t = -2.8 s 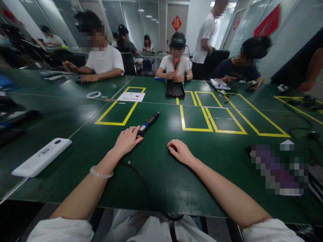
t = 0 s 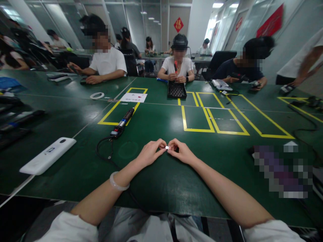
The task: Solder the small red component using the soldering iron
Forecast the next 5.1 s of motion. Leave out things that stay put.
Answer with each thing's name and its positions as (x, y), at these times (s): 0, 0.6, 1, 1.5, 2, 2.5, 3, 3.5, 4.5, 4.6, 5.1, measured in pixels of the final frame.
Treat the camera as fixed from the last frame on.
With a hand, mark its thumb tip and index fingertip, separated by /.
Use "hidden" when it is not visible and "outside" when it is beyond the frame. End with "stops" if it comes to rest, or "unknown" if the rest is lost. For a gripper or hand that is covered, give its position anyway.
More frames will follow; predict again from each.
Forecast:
black and blue corded soldering iron: (123, 122) (123, 122) (124, 121) (130, 123) (161, 131) (169, 136) (170, 136) (154, 127) (129, 122) (130, 121) (128, 124)
left hand: (166, 150)/(167, 148) (167, 150)/(167, 148) (130, 130)/(123, 120) (132, 135)/(126, 128) (159, 148)/(157, 135) (165, 154)/(166, 140) (167, 152)/(167, 138) (150, 140)/(148, 128) (125, 130)/(122, 131) (132, 129)/(129, 129) (168, 150)/(171, 140)

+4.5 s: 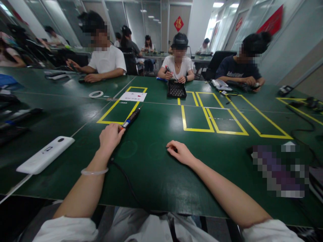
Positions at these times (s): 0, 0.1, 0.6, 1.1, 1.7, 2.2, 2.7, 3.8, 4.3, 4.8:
black and blue corded soldering iron: (129, 121) (130, 120) (128, 123) (128, 123) (128, 123) (128, 123) (129, 123) (170, 135) (169, 135) (160, 128)
left hand: (125, 129)/(121, 130) (131, 129)/(129, 128) (168, 149)/(171, 140) (168, 150)/(170, 147) (167, 150)/(169, 148) (164, 144)/(164, 143) (127, 135)/(121, 128) (165, 153)/(164, 141) (166, 151)/(165, 139) (155, 142)/(154, 132)

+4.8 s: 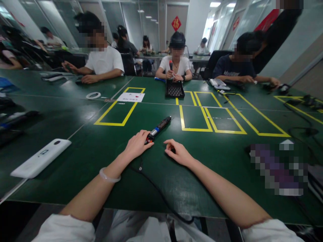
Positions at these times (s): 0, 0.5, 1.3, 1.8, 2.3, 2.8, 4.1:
black and blue corded soldering iron: (157, 129) (124, 121) (119, 123) (119, 123) (119, 123) (119, 123) (139, 125)
left hand: (153, 143)/(151, 133) (121, 132)/(117, 126) (152, 140)/(154, 137) (163, 153)/(167, 143) (163, 152)/(165, 147) (163, 149)/(164, 147) (137, 139)/(134, 129)
right hand: (166, 152)/(164, 144) (166, 151)/(164, 147) (166, 152)/(163, 147) (165, 153)/(164, 151) stops

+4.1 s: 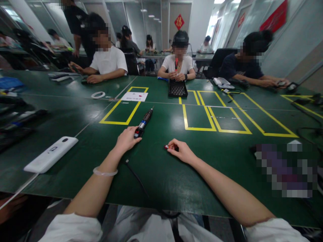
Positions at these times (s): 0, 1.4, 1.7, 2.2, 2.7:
black and blue corded soldering iron: (143, 123) (174, 135) (171, 133) (130, 119) (123, 118)
left hand: (141, 138)/(138, 127) (168, 150)/(169, 138) (162, 146)/(164, 135) (127, 131)/(124, 124) (120, 128)/(116, 128)

